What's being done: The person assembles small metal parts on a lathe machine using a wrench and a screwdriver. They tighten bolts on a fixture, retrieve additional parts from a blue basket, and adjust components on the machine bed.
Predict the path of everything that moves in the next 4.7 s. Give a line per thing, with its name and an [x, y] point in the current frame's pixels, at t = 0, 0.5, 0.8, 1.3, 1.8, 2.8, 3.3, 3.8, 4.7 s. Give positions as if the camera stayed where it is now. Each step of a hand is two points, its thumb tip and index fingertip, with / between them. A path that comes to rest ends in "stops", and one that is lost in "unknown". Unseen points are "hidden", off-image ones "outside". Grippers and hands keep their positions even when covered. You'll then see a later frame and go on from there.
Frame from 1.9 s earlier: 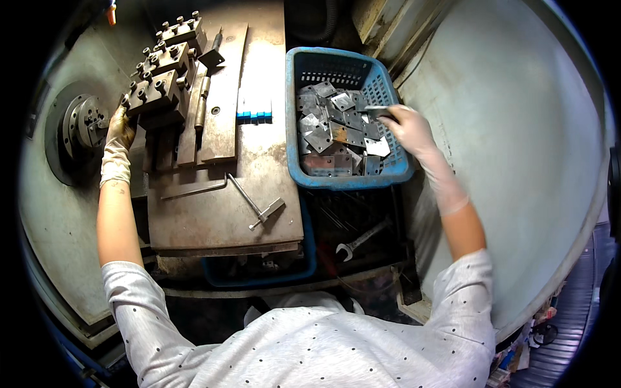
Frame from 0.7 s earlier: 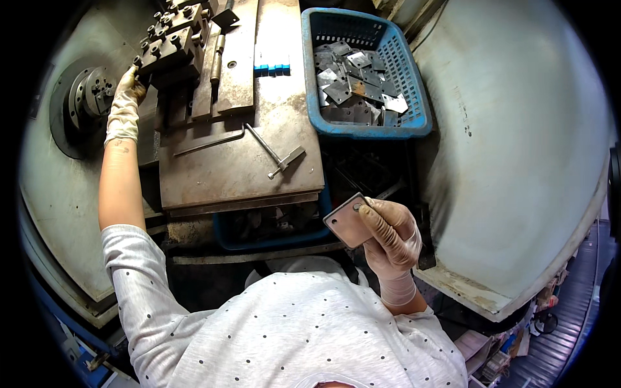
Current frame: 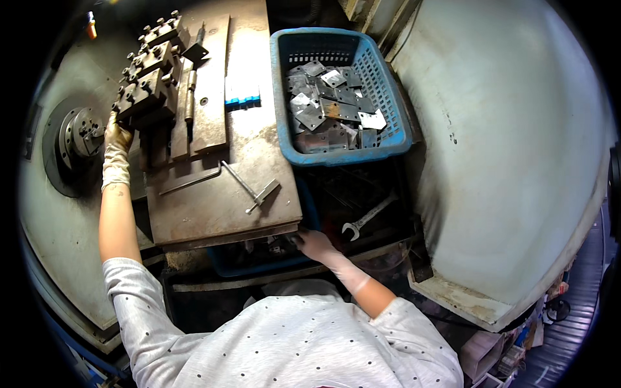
left hand: [121, 116]/[118, 114] [117, 128]/[109, 119] [109, 143]/[108, 132] [99, 152]/[98, 144] [95, 153]/[94, 147] [100, 138]/[105, 129] [98, 138]/[102, 131] [96, 141]/[100, 134] [93, 142]/[98, 135]
right hand: [294, 239]/[297, 236] [294, 237]/[293, 235] [348, 224]/[346, 218] [373, 131]/[371, 122] [351, 122]/[351, 121] [341, 121]/[335, 99] [322, 127]/[310, 104] [350, 124]/[346, 99] [354, 121]/[346, 96]

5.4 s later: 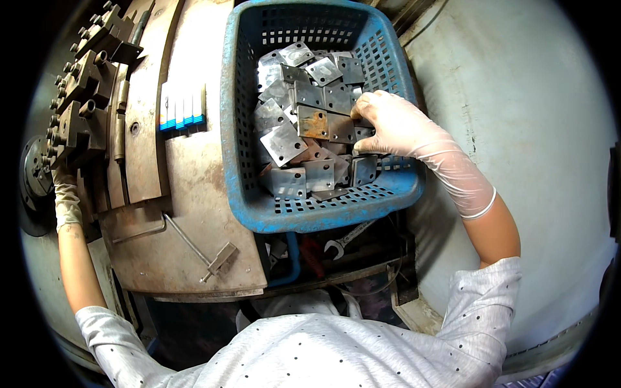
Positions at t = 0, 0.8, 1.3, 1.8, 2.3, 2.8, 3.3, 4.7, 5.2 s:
square steel plate with two holes: hidden hidden hidden hidden hidden [263, 245] [258, 257] stops
square steel plate with two holes: [338, 99] [335, 99] [312, 94] [277, 99] [260, 115] [260, 115] [260, 115] hidden hidden
large double open-end wrench: [355, 233] [355, 233] [355, 233] [355, 233] [355, 233] [355, 233] [355, 233] [106, 335] [70, 251]
left hand: [63, 154]/[66, 144] [64, 153]/[66, 143] [65, 154]/[67, 145] [68, 152]/[69, 143] [66, 123]/[73, 110] [70, 96]/[80, 83] [78, 89]/[86, 82] [66, 121]/[88, 94] [77, 117]/[91, 95]
right hand: [365, 139]/[362, 112] [341, 111]/[336, 86] [320, 97]/[323, 82] [293, 86]/[291, 82] [425, 231]/[418, 222] [259, 264]/[260, 255] [336, 300]/[335, 294] [159, 363]/[176, 364] [89, 259]/[102, 269]

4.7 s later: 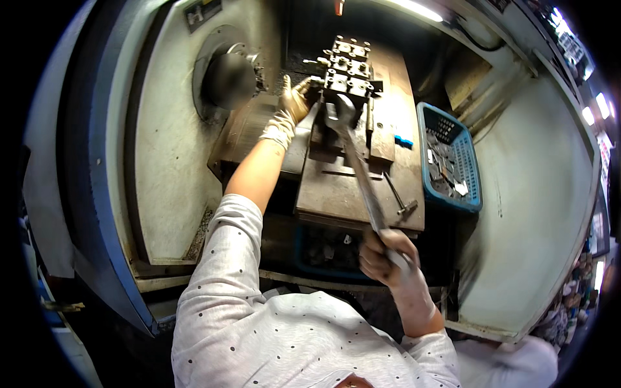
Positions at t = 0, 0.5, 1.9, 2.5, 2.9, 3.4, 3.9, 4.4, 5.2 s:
large double open-end wrench: [367, 189] [311, 139] [324, 113] [295, 91] [331, 35] [330, 31] [321, 20] [467, 150] [322, 78]
left hand: [285, 74]/[312, 76] [295, 81]/[313, 79] [312, 76]/[320, 79] [315, 74]/[322, 78] [304, 76]/[312, 74] [323, 73]/[325, 66] [295, 93]/[307, 92] [319, 84]/[320, 77] [320, 104]/[312, 92]
right hand: [388, 234]/[385, 250] [306, 161]/[308, 176] [347, 121]/[321, 121] [305, 107]/[290, 102] outside outside outside [526, 132]/[502, 121] [334, 51]/[327, 60]

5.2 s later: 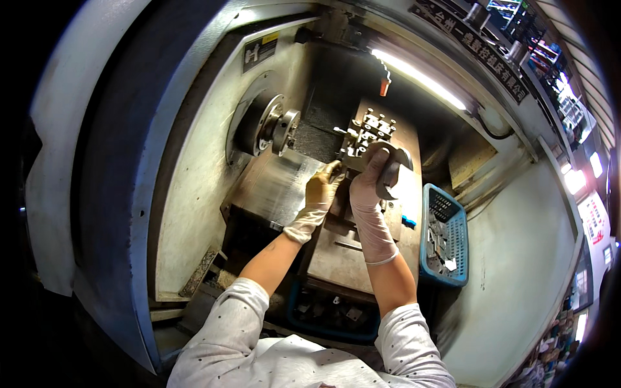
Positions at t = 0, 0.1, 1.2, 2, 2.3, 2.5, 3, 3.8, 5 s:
large double open-end wrench: [367, 167] [366, 168] [371, 141] [324, 225] [305, 220] [293, 213] [310, 206] [312, 199] [304, 206]
left hand: [344, 175]/[339, 162] [346, 172]/[343, 165] [341, 168]/[334, 159] [310, 181]/[330, 191] [322, 175]/[323, 183] [321, 172]/[315, 179] [329, 172]/[334, 177] [336, 142]/[337, 163] [332, 171]/[333, 175]
right hand: [385, 146]/[375, 151] [383, 152]/[375, 152] [381, 122]/[375, 131] [302, 243]/[316, 233] [302, 273]/[303, 258] [321, 302]/[328, 278] [397, 340]/[410, 325] [371, 331]/[382, 315] [305, 308]/[316, 279]

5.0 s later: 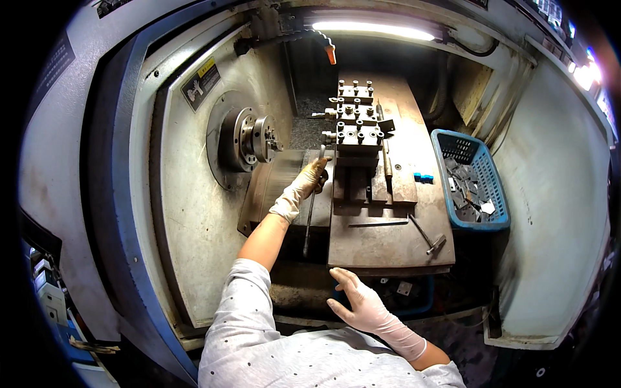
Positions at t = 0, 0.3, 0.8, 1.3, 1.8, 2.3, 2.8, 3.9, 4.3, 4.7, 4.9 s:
large double open-end wrench: [312, 201] [320, 195] [321, 203] [329, 191] [326, 182] [319, 83] [307, 93] [490, 241] [515, 291] [457, 278] [456, 298]
left hand: [324, 158]/[331, 160] [327, 157]/[333, 152] [332, 148]/[333, 165] [330, 133]/[339, 149] [322, 130]/[337, 136] [334, 147]/[325, 125] [333, 148]/[323, 128] [324, 129]/[330, 134] [324, 128]/[334, 135] [304, 129]/[309, 127] [295, 125]/[299, 125]
right hand: [332, 303]/[336, 271] [342, 304]/[348, 274] [334, 305]/[338, 274] [326, 257]/[330, 214] [319, 231]/[317, 191] [305, 36]/[316, 36] [292, 75]/[304, 74] [521, 222]/[515, 207] [535, 281]/[533, 273] [467, 286]/[466, 280] [459, 297]/[456, 293]

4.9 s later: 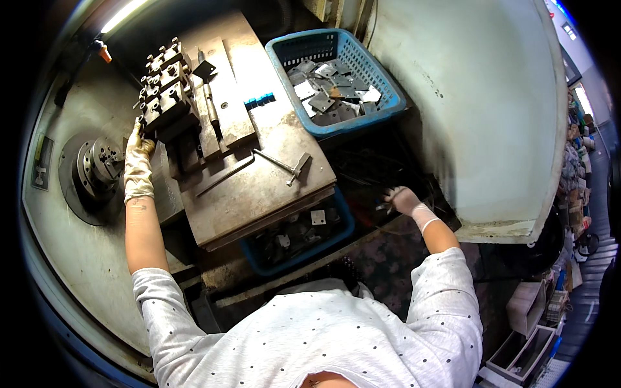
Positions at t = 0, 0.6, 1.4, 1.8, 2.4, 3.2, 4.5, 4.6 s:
steel collet nut: hidden [156, 116] [176, 103] [174, 106] [174, 105] hidden hidden hidden
left hand: [138, 121]/[142, 118] [148, 118]/[149, 113] [153, 107]/[163, 110] [152, 112]/[155, 107] [156, 115]/[158, 110] [160, 177]/[164, 168] [150, 158]/[155, 146] [150, 151]/[155, 139]
right hand: [391, 200]/[385, 197] [408, 205]/[405, 194] [391, 201]/[390, 186] [389, 209]/[388, 194] [378, 218]/[377, 205] [148, 127]/[149, 123] [167, 127]/[168, 112] [166, 125]/[167, 109]

